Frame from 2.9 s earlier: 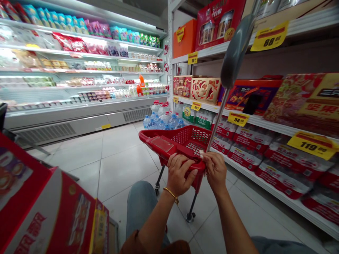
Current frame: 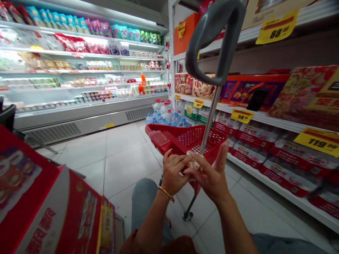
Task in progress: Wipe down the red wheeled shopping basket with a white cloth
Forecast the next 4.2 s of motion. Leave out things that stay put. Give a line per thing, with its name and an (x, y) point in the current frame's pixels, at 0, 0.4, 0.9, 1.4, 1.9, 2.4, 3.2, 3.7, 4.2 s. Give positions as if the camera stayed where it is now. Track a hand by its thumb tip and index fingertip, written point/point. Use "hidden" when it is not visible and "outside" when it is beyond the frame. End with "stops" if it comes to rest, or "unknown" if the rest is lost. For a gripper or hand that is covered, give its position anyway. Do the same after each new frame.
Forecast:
red wheeled shopping basket: (186, 141) (187, 140) (189, 141) (189, 141) (189, 143) (191, 142) (206, 146) (206, 141) (208, 142)
white cloth: (193, 164) (190, 163) (193, 161) (203, 164) (196, 155) (198, 156) (203, 128) (194, 148) (201, 120)
left hand: (192, 167)/(193, 160) (192, 172)/(189, 154) (188, 168)/(190, 156) (188, 164)/(189, 162) (185, 161)/(187, 163) (180, 158)/(182, 160) (204, 112)/(217, 101) (199, 112)/(215, 100) (200, 103)/(219, 101)

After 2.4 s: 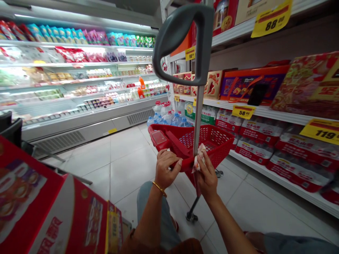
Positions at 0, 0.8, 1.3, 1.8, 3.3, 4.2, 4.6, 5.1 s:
red wheeled shopping basket: (191, 143) (204, 146) (205, 142) (207, 142) (206, 144) (206, 143) (204, 142) (202, 142)
white cloth: (199, 157) (200, 129) (194, 148) (198, 120) (204, 120) (200, 154) (203, 163) (201, 166)
left hand: (181, 160)/(183, 162) (200, 112)/(212, 100) (195, 112)/(210, 99) (195, 103)/(214, 100) (201, 107)/(218, 103) (204, 144)/(208, 142) (205, 156)/(207, 149) (202, 161)/(206, 151)
right hand: (199, 168)/(199, 157) (200, 132)/(208, 114) (195, 153)/(195, 142) (196, 123)/(212, 104) (202, 121)/(220, 100) (200, 155)/(199, 142) (202, 163)/(202, 150) (201, 169)/(201, 158)

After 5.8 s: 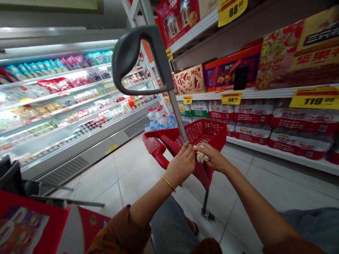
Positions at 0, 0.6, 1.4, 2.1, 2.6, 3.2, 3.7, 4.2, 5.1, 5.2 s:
red wheeled shopping basket: (193, 140) (193, 145) (193, 148) (194, 149) (194, 148) (193, 148) (194, 147) (193, 145) stops
white cloth: (202, 156) (193, 163) (183, 164) (196, 163) (185, 166) (198, 159) (191, 162) (200, 156) stops
left hand: (194, 160)/(195, 152) (181, 165)/(184, 158) (181, 168)/(183, 161) (179, 171)/(184, 159) (180, 170)/(185, 161) (181, 169)/(186, 159) (182, 168)/(186, 159) (184, 166)/(187, 156) (193, 163)/(194, 154) (192, 163)/(194, 154)
right hand: (206, 158)/(193, 149) (198, 165)/(186, 153) (184, 167)/(179, 155) (197, 161)/(193, 154) (188, 164)/(183, 156) (198, 158)/(194, 151) (193, 161)/(189, 154) (200, 155)/(197, 149) (194, 165)/(198, 156) (195, 165)/(200, 156)

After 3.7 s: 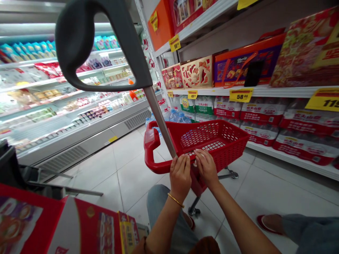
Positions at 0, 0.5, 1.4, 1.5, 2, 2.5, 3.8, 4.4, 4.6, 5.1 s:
red wheeled shopping basket: (200, 144) (200, 143) (198, 140) (199, 140) (198, 140) (198, 140) (199, 140) (196, 141) (195, 140) (193, 139)
white cloth: (196, 160) (205, 154) (204, 151) (203, 154) (200, 162) (199, 167) (199, 166) (201, 171) (201, 170) (200, 159)
left hand: (187, 166)/(191, 156) (188, 164)/(192, 154) (197, 160)/(199, 151) (197, 161)/(199, 151) (197, 161)/(199, 151) (197, 161)/(198, 152) (197, 164)/(201, 154) (197, 174)/(199, 168) (196, 173)/(198, 167) (194, 170)/(197, 165)
right hand: (198, 159)/(194, 151) (205, 153)/(202, 146) (198, 162)/(203, 154) (199, 163)/(205, 154) (199, 168)/(201, 159) (201, 171)/(200, 162) (200, 169)/(201, 161) (201, 175)/(202, 166) (202, 173)/(204, 164) (200, 165)/(202, 156)

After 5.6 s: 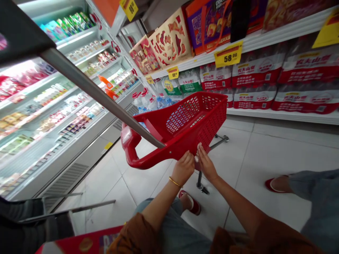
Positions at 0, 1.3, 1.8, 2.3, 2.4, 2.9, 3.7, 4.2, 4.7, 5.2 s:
left hand: (193, 162)/(195, 156) (198, 166)/(200, 158) (196, 163)/(198, 157) (196, 162)/(197, 157) (196, 163)/(198, 157) (196, 162)/(199, 157) (195, 164)/(198, 159) (195, 165)/(199, 159) (195, 165)/(198, 159) (200, 158)/(201, 150)
right hand: (199, 158)/(199, 148) (201, 158)/(202, 148) (200, 162)/(201, 152) (200, 165)/(201, 155) (200, 165)/(202, 155) (200, 162)/(202, 152) (199, 167)/(201, 158) (200, 164)/(201, 154) stops

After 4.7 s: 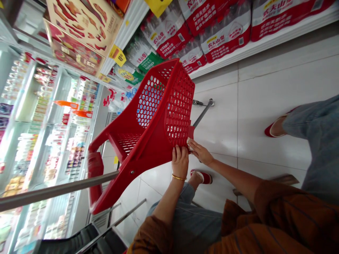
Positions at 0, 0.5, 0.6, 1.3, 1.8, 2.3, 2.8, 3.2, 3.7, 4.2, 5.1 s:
white cloth: (190, 143) (189, 142) (189, 141) (180, 133) (186, 139) (183, 137) (182, 137) (189, 141) (180, 135) (171, 129) (182, 137)
left hand: (185, 155)/(187, 147) (185, 149)/(183, 139) (184, 147)/(182, 137) (183, 145)/(180, 138) (180, 148)/(179, 140) (179, 148)/(178, 141) (179, 148)/(179, 142) (179, 148)/(179, 142) (178, 147)/(177, 140) (176, 147)/(173, 138) (176, 145)/(170, 137)
right hand: (192, 151)/(188, 142) (193, 149)/(188, 140) (193, 149)/(188, 140) (184, 143)/(180, 135) (189, 147)/(185, 140) (186, 145)/(182, 137) (186, 145)/(182, 138) (192, 147)/(187, 140) (184, 143)/(179, 135) (177, 139)/(170, 131) (185, 144)/(180, 137)

